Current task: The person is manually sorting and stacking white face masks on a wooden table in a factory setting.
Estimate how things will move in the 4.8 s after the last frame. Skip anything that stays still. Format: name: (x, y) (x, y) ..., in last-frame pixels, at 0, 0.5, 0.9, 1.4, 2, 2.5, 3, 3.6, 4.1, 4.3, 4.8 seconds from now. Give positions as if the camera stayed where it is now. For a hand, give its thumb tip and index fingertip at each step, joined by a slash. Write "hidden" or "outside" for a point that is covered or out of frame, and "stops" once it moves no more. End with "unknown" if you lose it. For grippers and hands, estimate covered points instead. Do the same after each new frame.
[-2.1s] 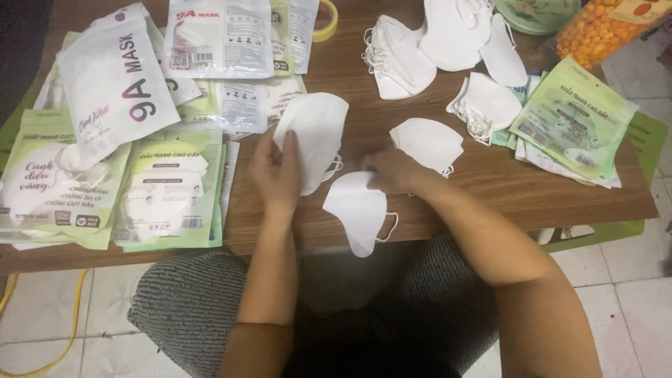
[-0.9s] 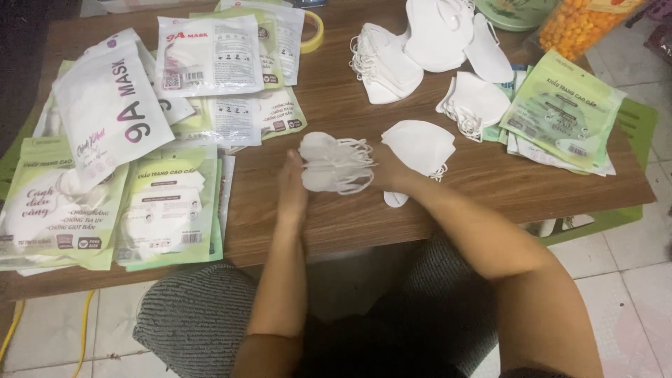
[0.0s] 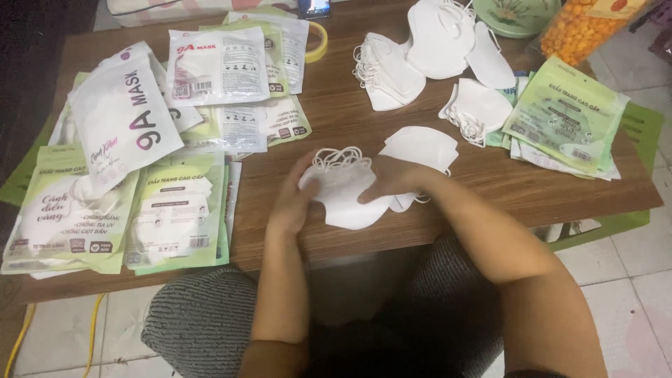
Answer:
stack of white face masks: (344, 191) (350, 192) (343, 172) (349, 196) (333, 199) (330, 204) (324, 201) (332, 204) stops
left hand: (324, 184)/(319, 155) (359, 200)/(330, 151) (323, 166)/(319, 165) (329, 168)/(334, 158) (320, 171)/(336, 173) stops
right hand: (365, 202)/(363, 177) (350, 205)/(349, 175) (356, 169)/(358, 134) (344, 191)/(335, 154) (352, 183)/(334, 150) (352, 190)/(333, 152) (349, 194)/(330, 150) (350, 190)/(337, 177) (350, 185)/(334, 169) (348, 185)/(334, 170) (348, 179)/(331, 151)

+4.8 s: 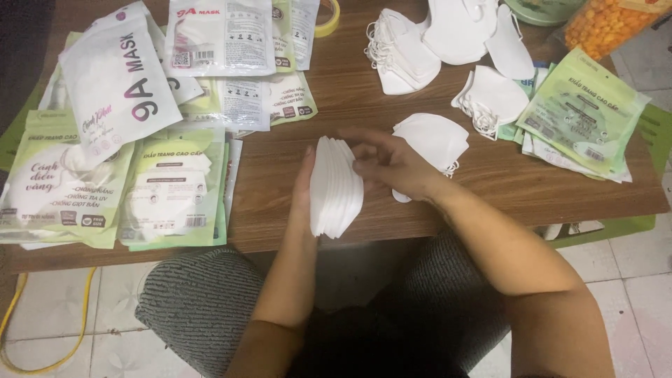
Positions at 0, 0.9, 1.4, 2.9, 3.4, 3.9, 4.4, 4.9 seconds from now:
stack of white face masks: (336, 187) (339, 188) (341, 188) (343, 187) (344, 188) (349, 186) (368, 119) (294, 127)
left hand: (324, 157)/(341, 160) (325, 157)/(341, 160) (323, 159)/(340, 162) (322, 152)/(340, 156) (321, 153)/(339, 157) (335, 151)/(342, 163) (357, 175)/(359, 184) (304, 141)/(299, 139)
right hand: (357, 165)/(340, 133) (356, 173)/(344, 149) (358, 171)/(348, 158) (359, 168)/(349, 148) (358, 165)/(348, 155) (350, 171)/(347, 151) (390, 122)/(398, 90) (432, 113)/(430, 104)

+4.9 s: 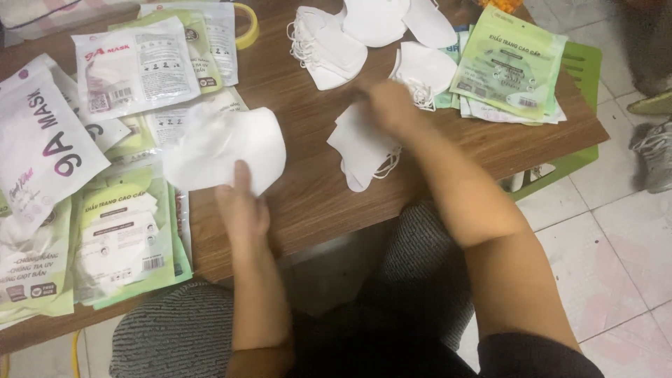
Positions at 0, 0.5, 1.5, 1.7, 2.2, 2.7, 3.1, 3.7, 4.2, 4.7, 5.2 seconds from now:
stack of white face masks: (226, 149) (173, 170) (104, 217) (127, 199) (271, 124) (328, 107) (328, 98) (329, 96) (327, 100) (321, 146) (319, 155)
light green mask pouch with clear window: (509, 63) (507, 61) (341, 150) (310, 169) (325, 178) (298, 167) (295, 168) (267, 174) (265, 176) (258, 176) (266, 172)
left hand: (238, 160)/(236, 159) (182, 171)/(188, 171) (117, 216)/(132, 203) (155, 209)/(129, 190) (286, 162)/(279, 159) (328, 208)/(309, 168) (332, 183)/(321, 164) (307, 177)/(284, 169) (309, 178)/(297, 155) (294, 173)/(285, 165) (293, 173)/(285, 155)
right hand: (364, 103)/(360, 95) (460, 98)/(467, 88) (309, 115)/(301, 94) (281, 129)/(279, 113) (278, 135)/(311, 116) (342, 113)/(352, 102) (343, 101)/(349, 87) (346, 101)/(351, 86) (345, 102)/(351, 86) (339, 142)/(337, 131) (333, 148)/(333, 138)

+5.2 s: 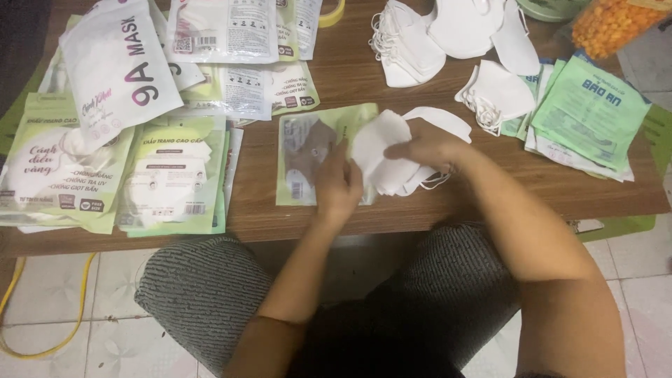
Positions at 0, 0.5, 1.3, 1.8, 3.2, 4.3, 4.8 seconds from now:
stack of white face masks: (378, 152) (324, 158) (349, 169) (338, 158) hidden hidden hidden
light green mask pouch with clear window: (326, 155) (317, 163) (353, 156) (352, 134) (178, 24) stops
thin stack of white face masks: hidden hidden hidden hidden hidden (396, 158) (365, 168)
left hand: (350, 163)/(345, 144) (363, 166)/(365, 139) (346, 152)/(304, 122) (319, 143)/(303, 127) (290, 145)/(274, 129) (347, 163)/(344, 154) (343, 153)/(346, 153)
right hand: (396, 150)/(395, 140) (363, 160)/(357, 159) (384, 172)/(373, 161) (391, 113)/(405, 71) (356, 59)/(339, 37) (390, 153)/(397, 125) (376, 153)/(374, 142)

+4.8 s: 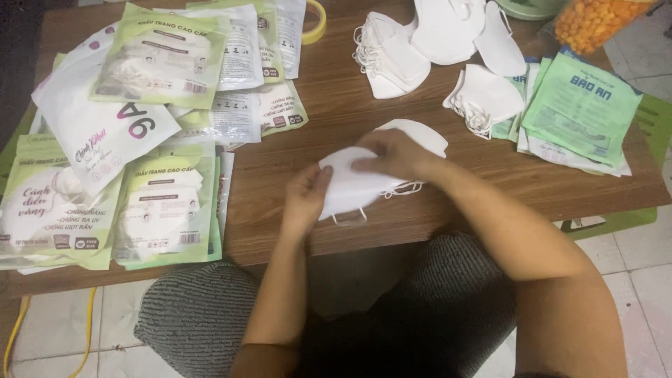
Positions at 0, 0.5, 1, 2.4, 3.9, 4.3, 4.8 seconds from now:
thin stack of white face masks: (352, 182) (327, 175) (322, 170) (357, 186) (326, 171) (324, 173) (347, 183)
left hand: (327, 169)/(332, 168) (300, 165)/(308, 159) (307, 166)/(312, 162) (327, 174)/(333, 171) (307, 167)/(311, 161) (308, 168)/(312, 163) (315, 169)/(321, 166)
right hand: (361, 167)/(358, 155) (395, 154)/(404, 123) (402, 147)/(400, 124) (361, 167)/(355, 162) (397, 155)/(400, 127) (399, 153)/(403, 135) (366, 179)/(365, 157)

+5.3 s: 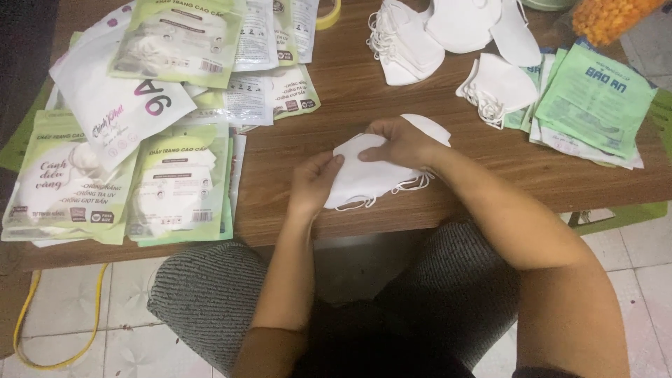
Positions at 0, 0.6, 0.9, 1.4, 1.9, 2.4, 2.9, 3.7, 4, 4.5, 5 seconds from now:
thin stack of white face masks: (364, 171) (337, 150) (336, 151) (334, 154) (366, 169) (337, 153) (333, 152) (362, 174) (334, 150) (340, 157) (338, 156)
left hand: (338, 159)/(342, 156) (313, 149)/(316, 143) (316, 149)/(318, 143) (320, 149)/(323, 145) (337, 156)/(338, 154) (315, 148)/(315, 142) (313, 147)/(313, 143) (336, 157)/(338, 155) (317, 149)/(317, 142) stops
right hand: (363, 159)/(364, 148) (411, 134)/(413, 114) (408, 135)/(412, 114) (394, 135)/(391, 126) (368, 144)/(367, 137) (412, 136)/(415, 114) (412, 132)/(411, 120) (367, 147)/(367, 139) (403, 130)/(400, 121) (409, 138)/(410, 124) (413, 133)/(413, 125)

